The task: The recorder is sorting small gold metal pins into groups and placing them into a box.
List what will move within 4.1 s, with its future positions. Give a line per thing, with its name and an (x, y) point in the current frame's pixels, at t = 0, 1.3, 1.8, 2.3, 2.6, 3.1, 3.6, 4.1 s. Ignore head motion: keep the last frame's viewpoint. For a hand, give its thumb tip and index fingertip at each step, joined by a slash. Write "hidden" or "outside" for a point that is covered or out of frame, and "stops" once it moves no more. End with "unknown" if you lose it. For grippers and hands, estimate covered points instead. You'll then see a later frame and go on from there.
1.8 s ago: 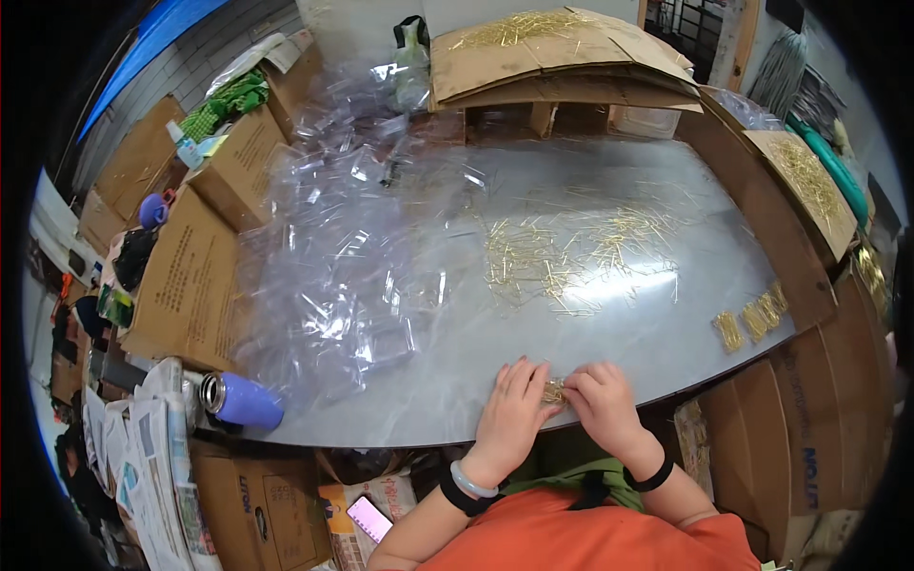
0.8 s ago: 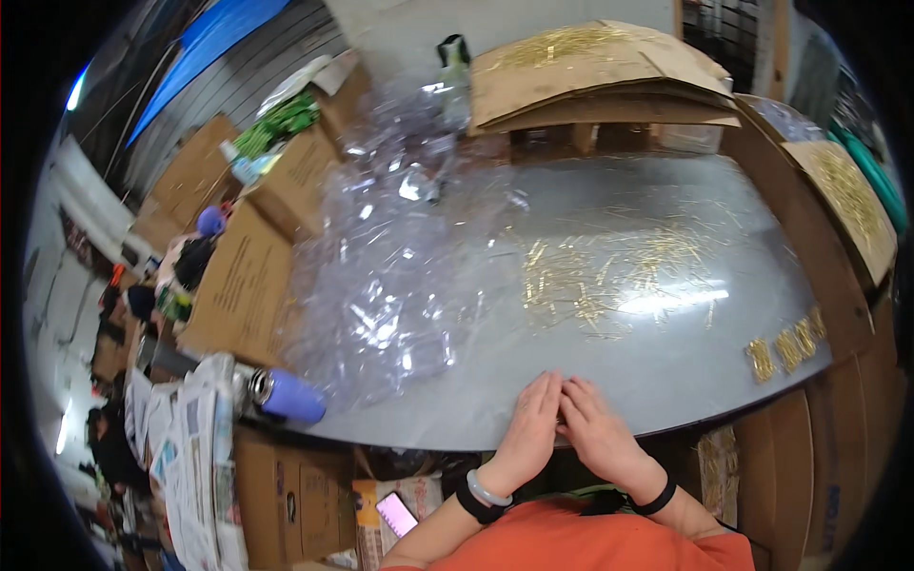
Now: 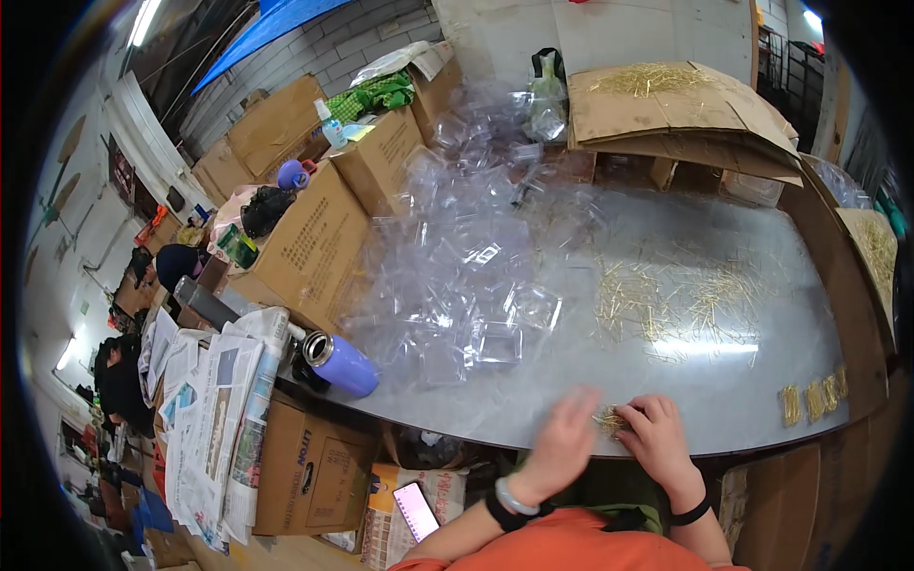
bunch of gold pins: (610, 420) (606, 415) (617, 418) (610, 427) (573, 471) (591, 423) (610, 433) (619, 422)
small clear plastic box: (537, 308) (594, 384) (572, 480) (571, 471) (571, 477) (591, 427) (611, 434) (617, 428)
left hand: (583, 425)/(584, 387) (584, 398)/(589, 398) (548, 482)/(538, 484) (565, 470)/(580, 469) (557, 473)/(582, 462) (584, 428)/(577, 396) (600, 447)/(598, 409) (603, 445)/(613, 410)
right hand: (620, 439)/(623, 409) (619, 430)/(618, 404) (625, 447)/(632, 407) (617, 443)/(615, 417) (598, 480)/(582, 458) (607, 431)/(604, 415) (622, 443)/(633, 407) (630, 431)/(638, 413)

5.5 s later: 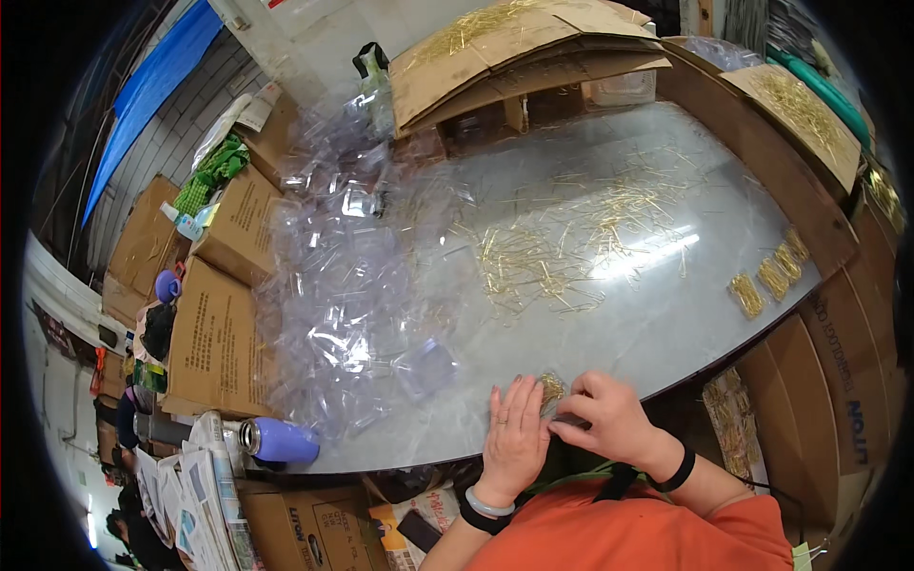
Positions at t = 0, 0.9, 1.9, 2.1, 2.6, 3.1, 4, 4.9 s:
bunch of gold pins: (550, 390) (538, 402) hidden hidden (533, 406) (536, 405) (542, 397) (492, 373)
small clear plastic box: (548, 394) (538, 405) (511, 423) (512, 425) (535, 407) (536, 405) (544, 398) (492, 375)
bunch of gold pins: (527, 267) (527, 267) (527, 267) (527, 267) (527, 267) (527, 267) (535, 260) (565, 310)
left hand: (546, 420)/(537, 383) (550, 422)/(509, 380) (545, 419)/(478, 382) (550, 420)/(482, 382) (551, 422)/(511, 378) (614, 444)/(602, 391) (556, 408)/(516, 367) (507, 397)/(472, 367)
right hand: (561, 423)/(567, 411) (573, 401)/(575, 393) (513, 412)/(504, 400) (515, 411)/(504, 403) (559, 384)/(555, 375) (652, 245)/(634, 247) (549, 298)/(540, 251) (565, 355)/(567, 312)

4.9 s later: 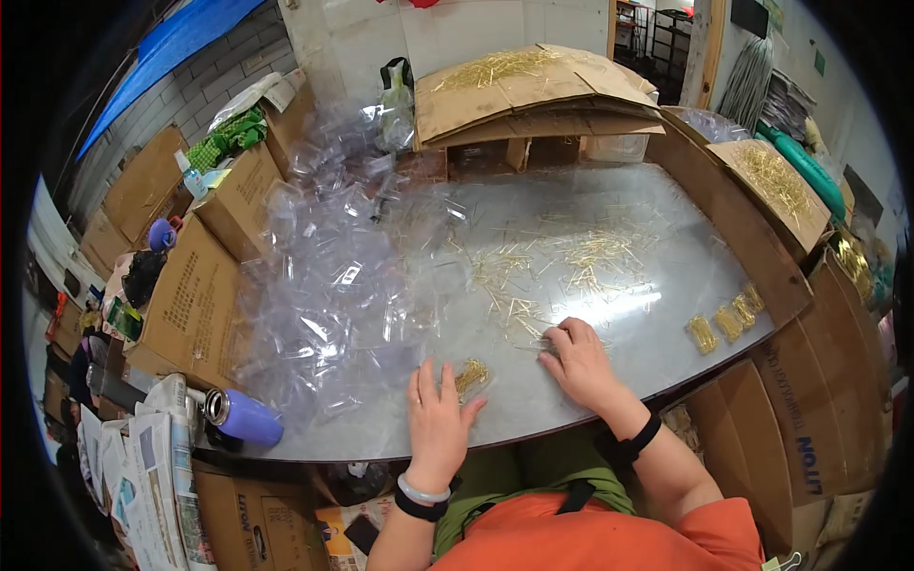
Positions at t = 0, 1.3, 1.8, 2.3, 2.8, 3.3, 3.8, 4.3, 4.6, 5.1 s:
bunch of gold pins: (470, 377) (451, 368) stops
small clear plastic box: (470, 378) (451, 368) stops
bunch of gold pins: (540, 331) (532, 382) (550, 379) (538, 361) (551, 369) (537, 384) (545, 392) stops
left hand: (480, 403)/(451, 370) (556, 423)/(514, 359) (551, 406)/(507, 358) (546, 421)/(513, 362) (548, 412)/(537, 371) (547, 413)/(512, 359) (548, 414)/(536, 368) (549, 414)/(534, 365) (542, 415)/(534, 369) (542, 419)/(539, 371)
right hand: (535, 372)/(540, 334) (550, 388)/(547, 356) (537, 346)/(532, 326) (559, 392)/(546, 351) (541, 333)/(524, 319) (560, 399)/(540, 371) (557, 406)/(549, 368) (556, 404)/(548, 380) (563, 381)/(545, 362) (569, 407)/(569, 395)

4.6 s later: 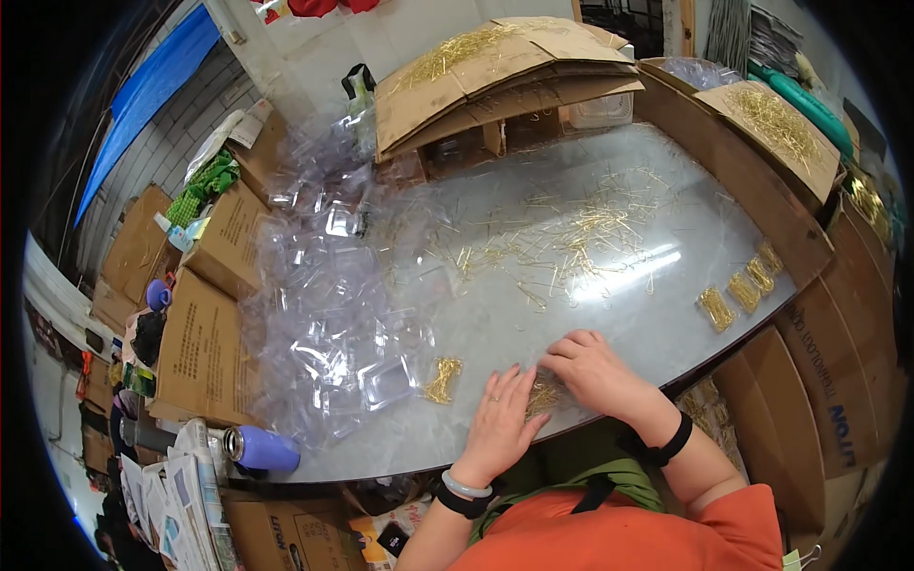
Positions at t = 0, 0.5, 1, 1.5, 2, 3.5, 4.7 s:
bunch of gold pins: (541, 397) (548, 395) (528, 406) (519, 397) (522, 394) (549, 394) (526, 396)
left hand: (547, 416)/(532, 370) (548, 419)/(537, 371) (539, 429)/(509, 366) (516, 424)/(498, 390) (469, 493)/(472, 478) (543, 418)/(534, 370) (531, 409)/(506, 363)
right hand: (565, 378)/(544, 360) (574, 405)/(571, 394) (548, 427)/(529, 375) (539, 411)/(525, 375) (537, 426)/(523, 376) (581, 417)/(579, 380) (540, 419)/(531, 375)

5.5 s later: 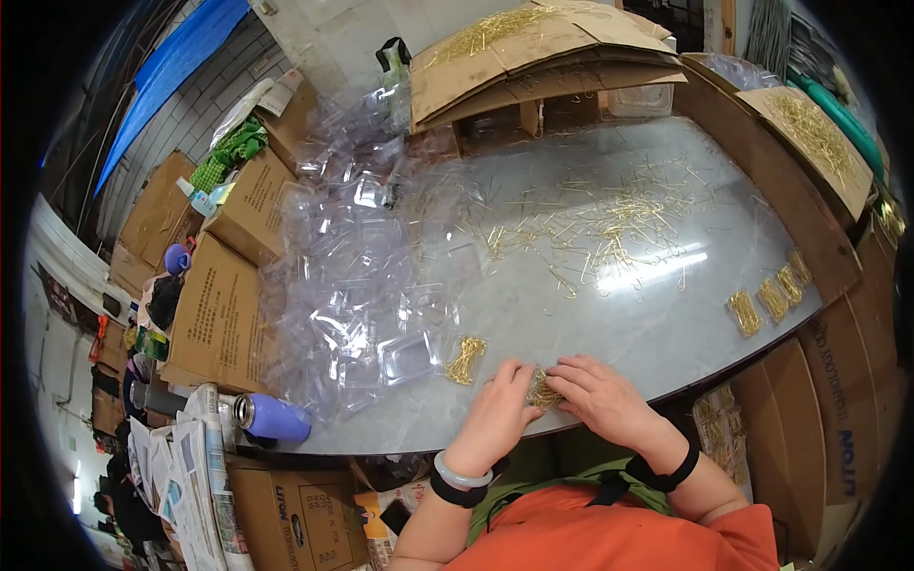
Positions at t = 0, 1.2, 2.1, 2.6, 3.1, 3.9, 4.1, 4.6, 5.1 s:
bunch of gold pins: (543, 390) (557, 383) (561, 381) (569, 376) (590, 373) (576, 382) (576, 382) (571, 389) (567, 397)
left hand: (538, 409)/(528, 364) (544, 412)/(544, 362) (550, 400)/(540, 366) (554, 407)/(543, 371) (584, 409)/(571, 354) (567, 406)/(565, 354) (566, 404)/(563, 353) (568, 402)/(568, 357) (559, 409)/(562, 359)
right hand: (561, 413)/(552, 378) (566, 417)/(563, 363) (570, 405)/(564, 360) (578, 406)/(568, 355) (600, 396)/(595, 351) (590, 407)/(584, 345) (579, 410)/(575, 353) (576, 388)/(580, 341) (581, 403)/(571, 369)

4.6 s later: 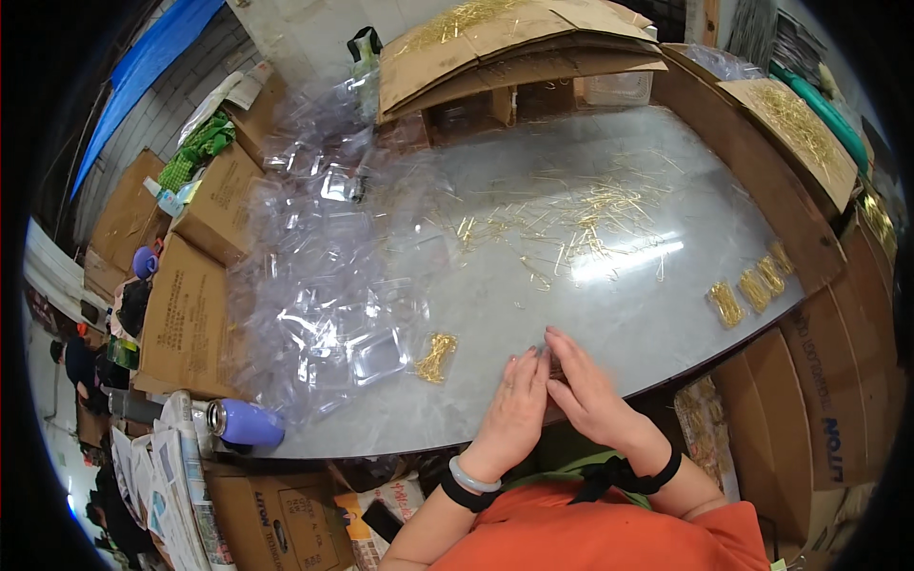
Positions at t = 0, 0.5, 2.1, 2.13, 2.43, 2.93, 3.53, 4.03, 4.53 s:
bunch of gold pins: (436, 357) (436, 357) (436, 357) (436, 357) (436, 357) (481, 445) (506, 464) (488, 393) (502, 393)
small clear plastic box: (436, 357) (436, 357) (436, 357) (436, 357) (436, 357) (483, 446) (510, 464) (490, 392) (502, 393)
bunch of gold pins: (549, 384) (545, 392) (537, 387) (538, 386) (536, 385) (539, 385) (517, 454) (493, 387) (508, 390)
left hand: (547, 397)/(545, 351) (537, 404)/(539, 353) (518, 407)/(505, 379) (497, 411)/(486, 389) (421, 387)/(430, 390) (459, 459)/(468, 464) (503, 465)/(511, 469) (470, 398)/(468, 395) (497, 414)/(485, 382)
right hand: (555, 383)/(557, 334) (560, 398)/(548, 363) (567, 396)/(552, 366) (566, 395)/(552, 366) (562, 390)/(552, 365) (564, 391)/(553, 364) (543, 465)/(527, 443) (522, 403)/(506, 381) (531, 401)/(517, 375)

